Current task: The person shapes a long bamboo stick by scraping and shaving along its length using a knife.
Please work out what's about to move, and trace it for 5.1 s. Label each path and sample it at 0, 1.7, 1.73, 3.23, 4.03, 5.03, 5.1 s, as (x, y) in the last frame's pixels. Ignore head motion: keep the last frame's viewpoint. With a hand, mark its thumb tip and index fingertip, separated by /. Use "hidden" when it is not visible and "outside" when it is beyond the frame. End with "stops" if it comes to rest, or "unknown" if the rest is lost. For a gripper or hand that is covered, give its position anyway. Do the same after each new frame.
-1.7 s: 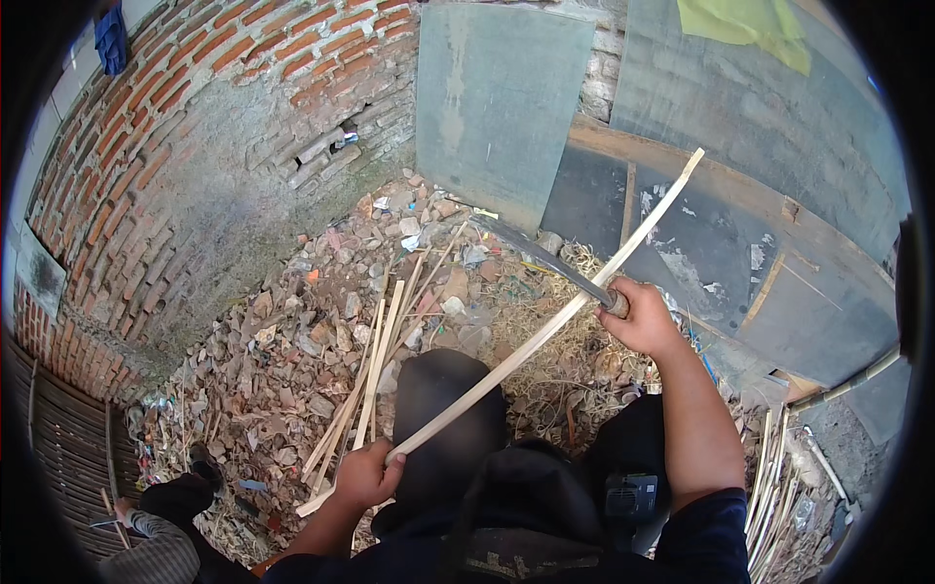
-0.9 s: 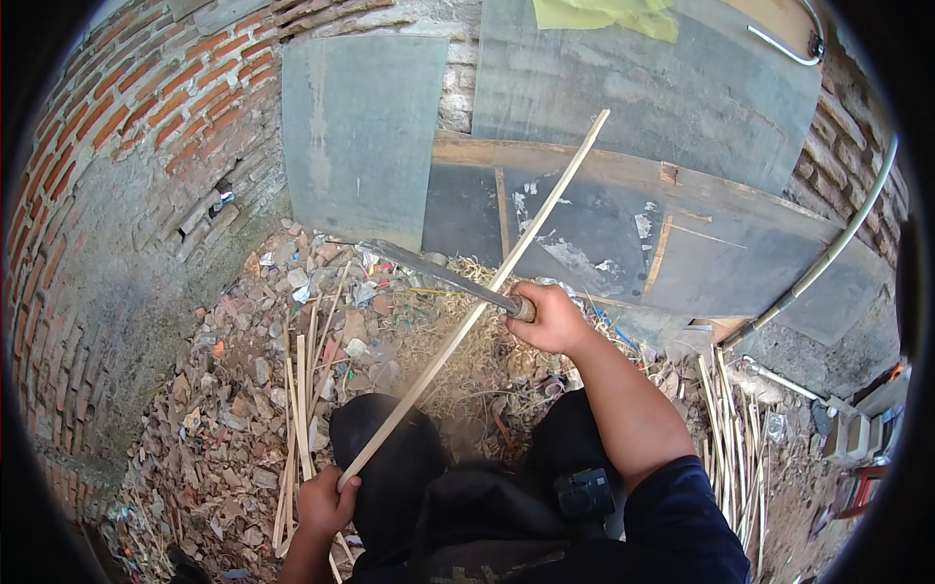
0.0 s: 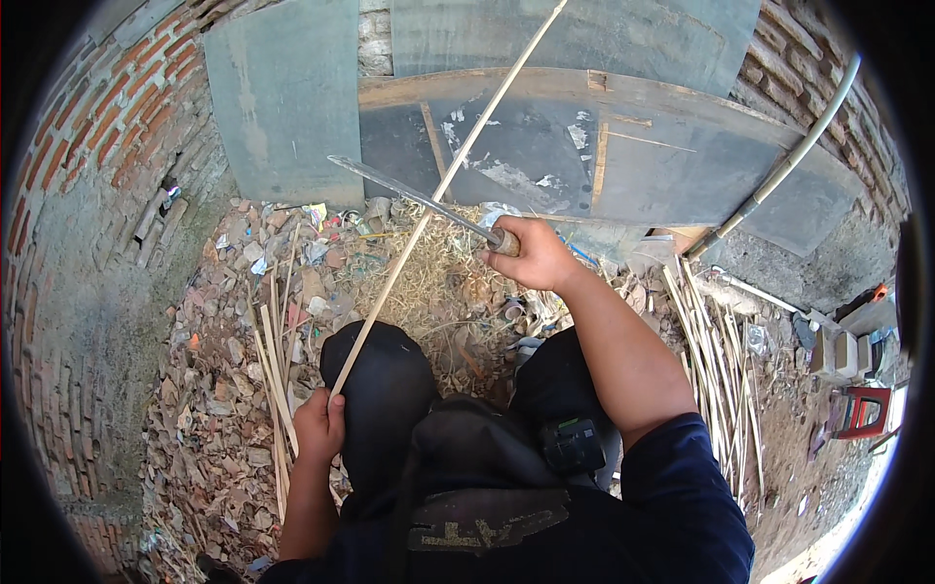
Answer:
long bamboo strip: (419, 231) (422, 260) (421, 261) (407, 271) (400, 272) (403, 262) (408, 264)
long-bladed knife: (430, 204) (400, 271) (398, 261) (394, 257) (374, 277) (413, 203) (414, 211)
left hand: (339, 394)/(333, 407) (321, 415)/(328, 436) (321, 417)/(327, 438) (333, 428)/(327, 448) (328, 431)/(323, 449) (324, 433)/(319, 453) (322, 434)/(318, 456)
right hand: (485, 259)/(493, 238) (480, 275)/(476, 252) (479, 273)/(476, 252) (474, 276)/(473, 260) (458, 278)/(456, 266) (479, 244)/(478, 227) (485, 244)/(484, 227)

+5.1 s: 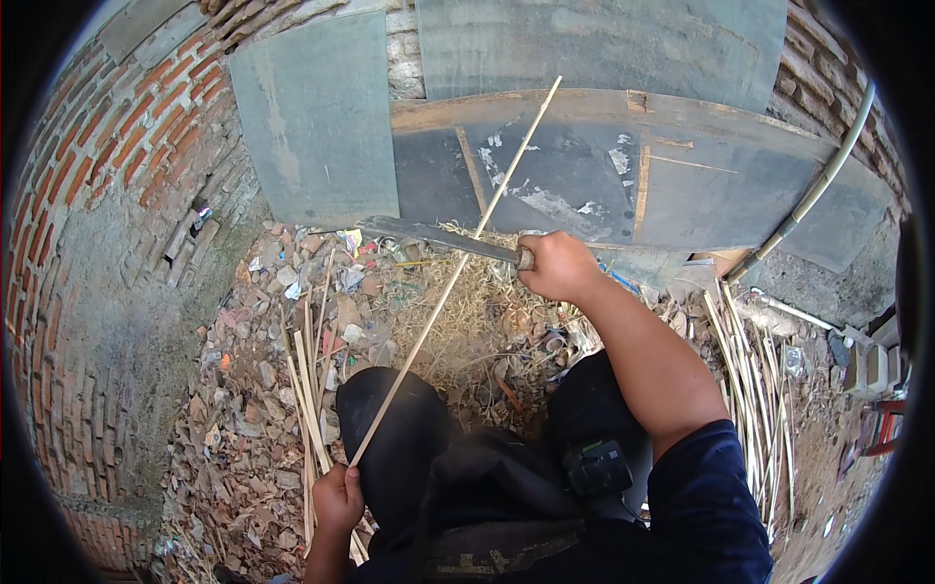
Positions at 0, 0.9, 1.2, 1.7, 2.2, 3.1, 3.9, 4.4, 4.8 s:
long bamboo strip: (446, 293) (465, 310) (455, 308) (455, 310) (449, 308) (454, 304) (458, 302) (458, 298) (454, 295)
long-bladed knife: (451, 239) (430, 286) (428, 297) (423, 304) (435, 266) (453, 245) (460, 237) (452, 245) (465, 218)
right hand: (527, 275)/(525, 256) (519, 306)/(519, 286) (515, 311)/(515, 295) (514, 313)/(512, 295) (517, 292)/(514, 275) (529, 280)/(526, 260) (539, 271)/(536, 257) (538, 268)/(538, 253) (540, 261)/(537, 243)

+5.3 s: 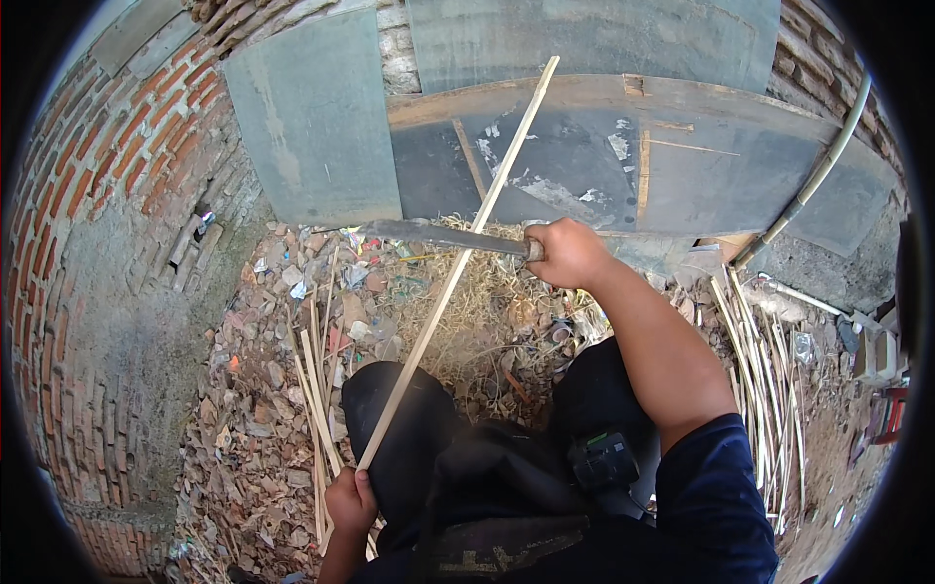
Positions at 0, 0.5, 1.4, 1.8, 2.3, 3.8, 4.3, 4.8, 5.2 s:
long bamboo strip: (449, 288) (459, 298) (466, 300) (474, 283) (471, 290) (436, 306) (427, 301) (436, 307) (437, 308)
long-bladed knife: (454, 237) (441, 297) (467, 178) (486, 152) (454, 182) (442, 222) (453, 222) (431, 268) (451, 224)
left hand: (361, 470)/(359, 485) (362, 470)/(356, 483) (365, 476)/(351, 481) (369, 465)/(339, 453) (419, 416)/(411, 389) (428, 395)/(402, 392) stops
right hand: (535, 261)/(536, 245) (531, 291)/(527, 272) (500, 265)/(511, 262) (500, 265)/(507, 261) (496, 288)/(497, 277) (514, 268)/(514, 255) (527, 269)/(529, 257) (517, 279)/(516, 265) (527, 268)/(527, 254)

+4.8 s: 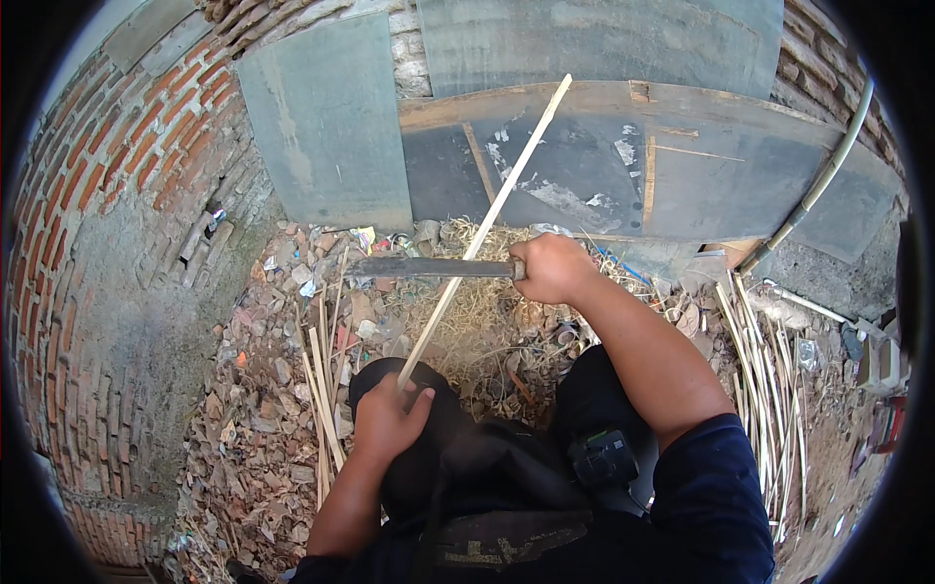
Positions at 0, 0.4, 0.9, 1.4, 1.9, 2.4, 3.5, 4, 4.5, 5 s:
long bamboo strip: (443, 305) (444, 306) (439, 323) (436, 276) (440, 281) (435, 295) (455, 289) (457, 290) (454, 292) (455, 282)
long-bladed knife: (438, 267) (459, 224) (476, 217) (482, 193) (479, 200) (444, 264) (445, 258) (452, 242) (439, 282) (433, 300)
left hand: (429, 391)/(405, 388) (431, 391)/(407, 388) (412, 379)/(404, 387) (415, 333)/(413, 335) (393, 393)/(366, 374) (364, 462)/(360, 475) (374, 457)/(371, 471) stops
right hand: (521, 279)/(521, 266) (532, 269)/(532, 255) (544, 256)/(544, 238) (541, 245)/(551, 230) (542, 251)/(548, 230) (525, 283)/(524, 264) (524, 290)/(521, 276) (527, 278)/(525, 265) (522, 286)/(519, 273) (524, 284)/(517, 267)

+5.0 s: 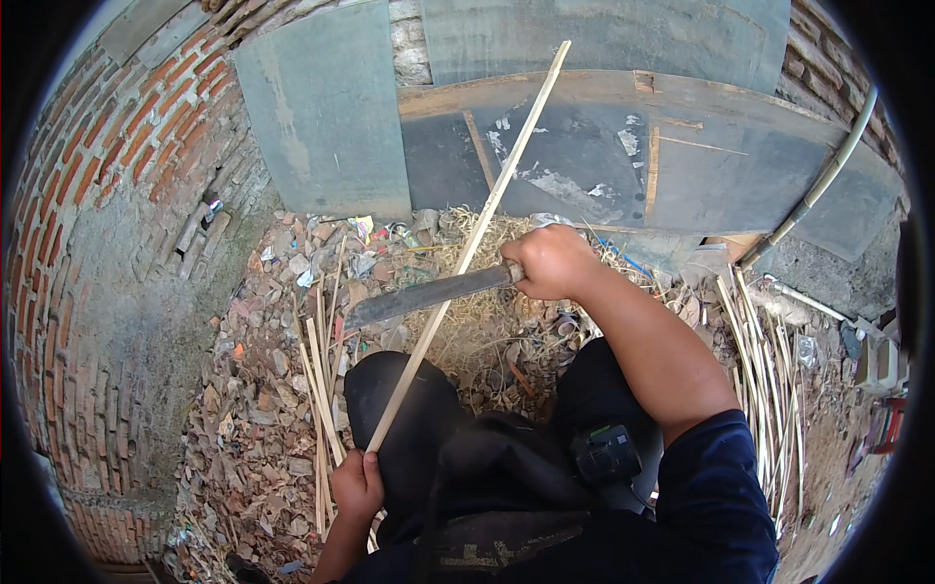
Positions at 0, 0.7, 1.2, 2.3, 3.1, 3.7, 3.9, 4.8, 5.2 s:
long bamboo strip: (459, 272) (463, 280) (454, 284) (461, 273) (467, 280) (472, 284) (470, 287) (467, 299) (474, 302)
long-bladed knife: (437, 291) (458, 229) (431, 296) (454, 228) (475, 201) (462, 249) (483, 197) (481, 232) (508, 188)
right hand: (530, 276)/(523, 257) (533, 268)/(532, 254) (523, 294)/(517, 280) (529, 263)/(528, 250) (551, 244)/(549, 232) (553, 254)/(548, 236) (560, 241)/(554, 221) (563, 261)/(556, 245) (575, 240)/(569, 223)

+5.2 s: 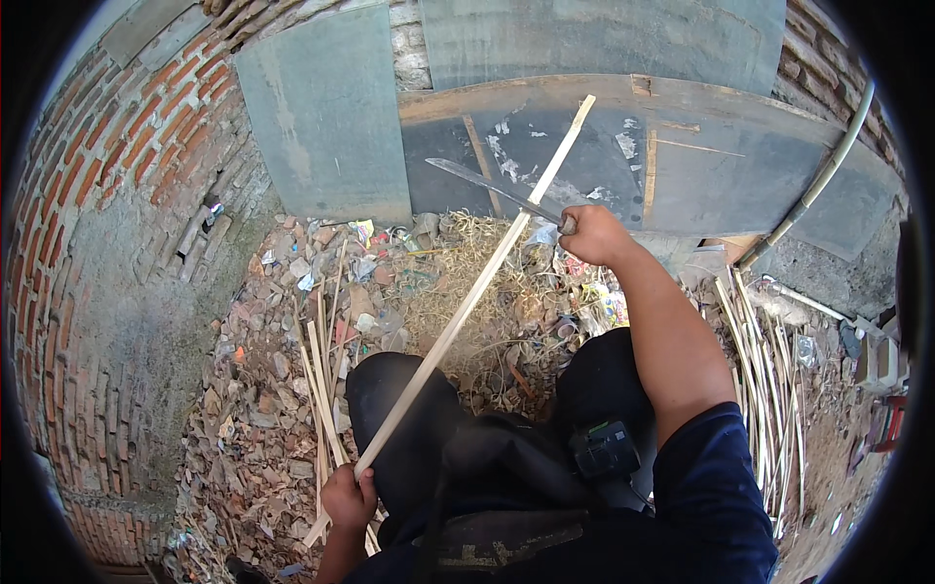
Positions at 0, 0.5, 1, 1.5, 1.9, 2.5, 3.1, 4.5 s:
long bamboo strip: (469, 305) (465, 297) (461, 292) (468, 292) (468, 296) (466, 291) (463, 281) (435, 292)
long-bladed knife: (501, 191) (463, 239) (446, 261) (477, 221) (460, 253) (487, 205) (454, 248) (483, 216)
right hand: (568, 242)/(562, 225) (545, 268)/(539, 255) (543, 266)/(539, 253) (549, 258)/(543, 244) (551, 257)/(542, 240) (560, 244)/(556, 228) (548, 257)/(540, 237) (559, 247)/(557, 226)

